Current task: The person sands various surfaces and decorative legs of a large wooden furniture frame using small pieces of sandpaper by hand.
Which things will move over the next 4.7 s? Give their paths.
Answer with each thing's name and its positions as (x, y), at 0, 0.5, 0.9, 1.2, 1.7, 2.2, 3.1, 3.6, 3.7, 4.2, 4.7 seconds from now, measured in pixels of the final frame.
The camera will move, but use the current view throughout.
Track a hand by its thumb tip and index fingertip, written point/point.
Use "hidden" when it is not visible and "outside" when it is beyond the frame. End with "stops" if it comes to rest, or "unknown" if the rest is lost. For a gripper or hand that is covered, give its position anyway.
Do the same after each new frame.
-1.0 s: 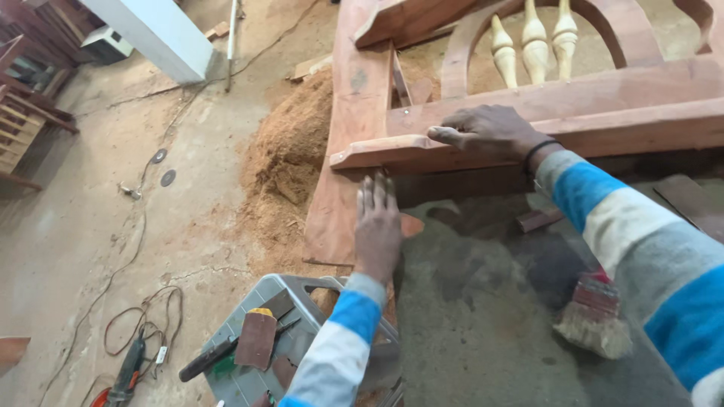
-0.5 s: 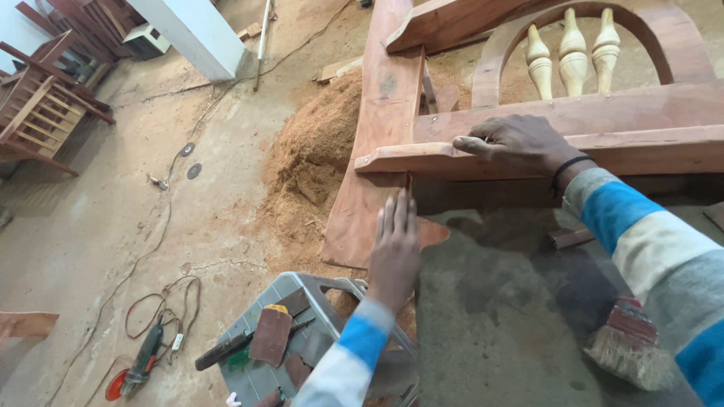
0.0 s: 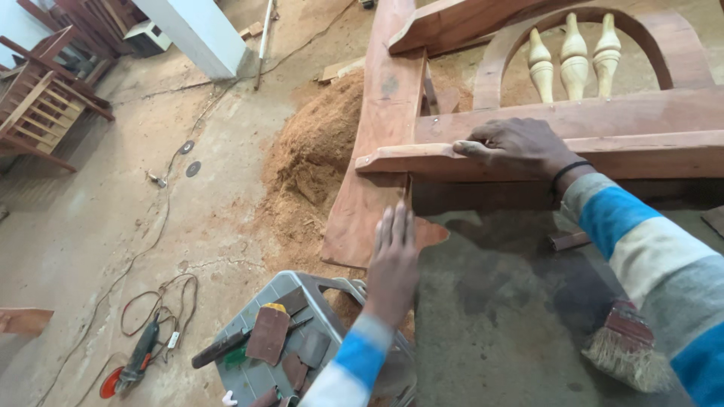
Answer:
small piece of sandpaper: (399, 208) (399, 221) (387, 227) (368, 209) (349, 225) (337, 218) hidden hidden hidden hidden hidden
left hand: (400, 250)/(405, 210) (404, 255)/(407, 219) (389, 243)/(389, 209) (379, 233)/(377, 203) (359, 240)/(358, 214) (348, 232)/(342, 212) (354, 156)/(357, 145) (349, 203)/(349, 190) (362, 164)/(362, 150) (336, 218)/(339, 208) (399, 274)/(398, 250)
right hand: (458, 150)/(469, 147) (462, 146)/(474, 143) (469, 137)/(476, 136) (463, 138)/(472, 139) (469, 146)/(477, 146) (467, 151)/(480, 151) (466, 159)/(471, 158) (471, 148)/(480, 145) (474, 147)/(481, 145) (469, 150)/(475, 145) (467, 151)/(478, 148)

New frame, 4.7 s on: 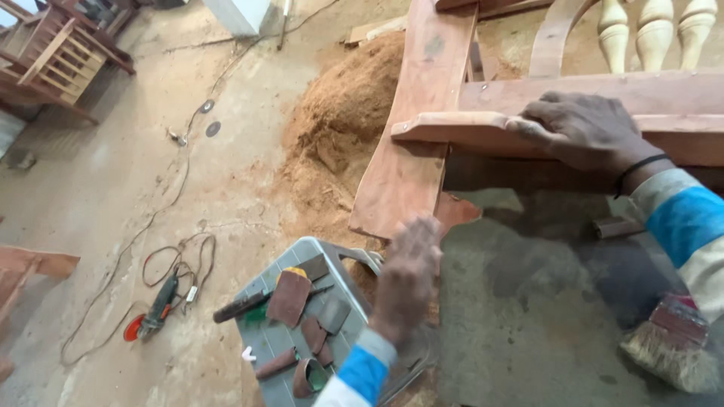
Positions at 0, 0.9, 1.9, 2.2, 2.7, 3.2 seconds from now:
small piece of sandpaper: hidden (385, 194) (436, 199) (439, 150) stops
left hand: (428, 246)/(428, 221) (410, 212)/(409, 187) (455, 228)/(448, 197) (455, 180)/(447, 157) (457, 175)/(449, 149) (455, 178)/(447, 151)

